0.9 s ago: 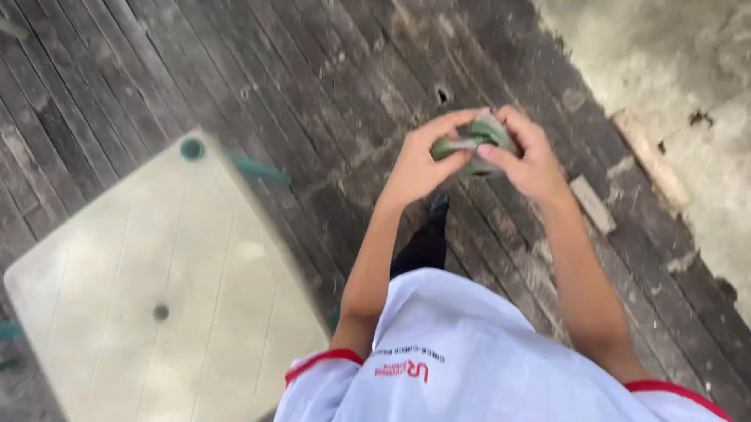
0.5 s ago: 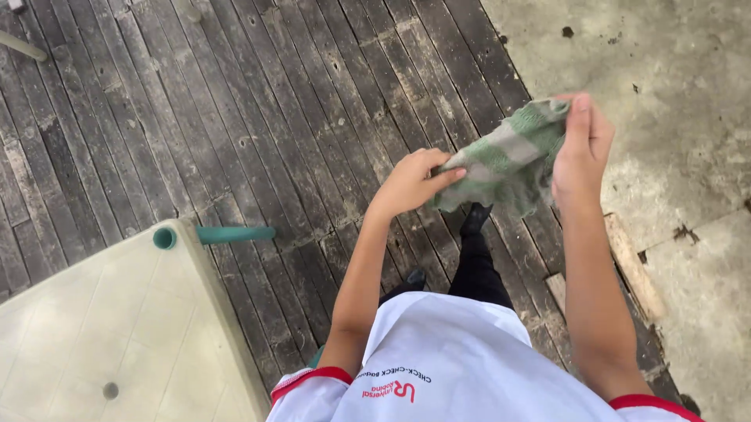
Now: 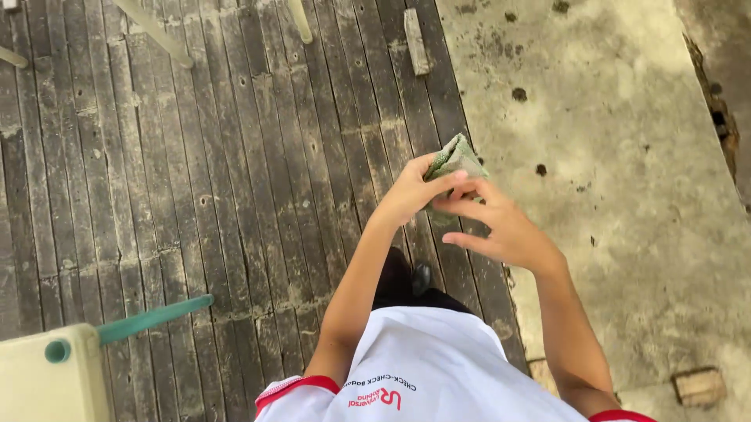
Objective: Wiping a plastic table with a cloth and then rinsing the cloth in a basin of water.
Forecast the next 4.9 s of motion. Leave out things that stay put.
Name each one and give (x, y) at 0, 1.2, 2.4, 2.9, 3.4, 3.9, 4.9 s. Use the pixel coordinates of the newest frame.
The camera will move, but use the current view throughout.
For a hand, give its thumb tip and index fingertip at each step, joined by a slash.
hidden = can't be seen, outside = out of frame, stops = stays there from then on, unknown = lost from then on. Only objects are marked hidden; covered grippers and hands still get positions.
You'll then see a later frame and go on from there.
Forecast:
green and grey striped cloth: (455, 173) outside outside outside outside outside outside
left hand: (456, 168)/(461, 172) outside outside outside outside outside outside
right hand: (457, 220)/(452, 199) outside outside outside outside outside outside

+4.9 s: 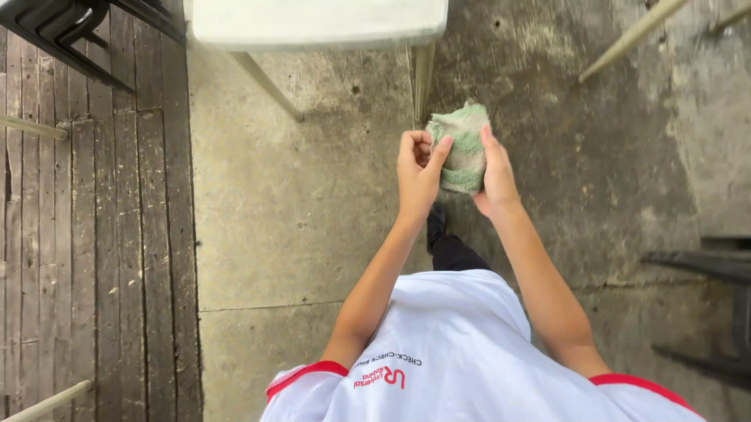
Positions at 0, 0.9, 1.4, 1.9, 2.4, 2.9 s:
green and grey striped cloth: (460, 148) outside outside outside outside outside
left hand: (448, 137)/(438, 139) outside outside outside outside outside
right hand: (486, 127)/(463, 120) outside outside outside outside outside

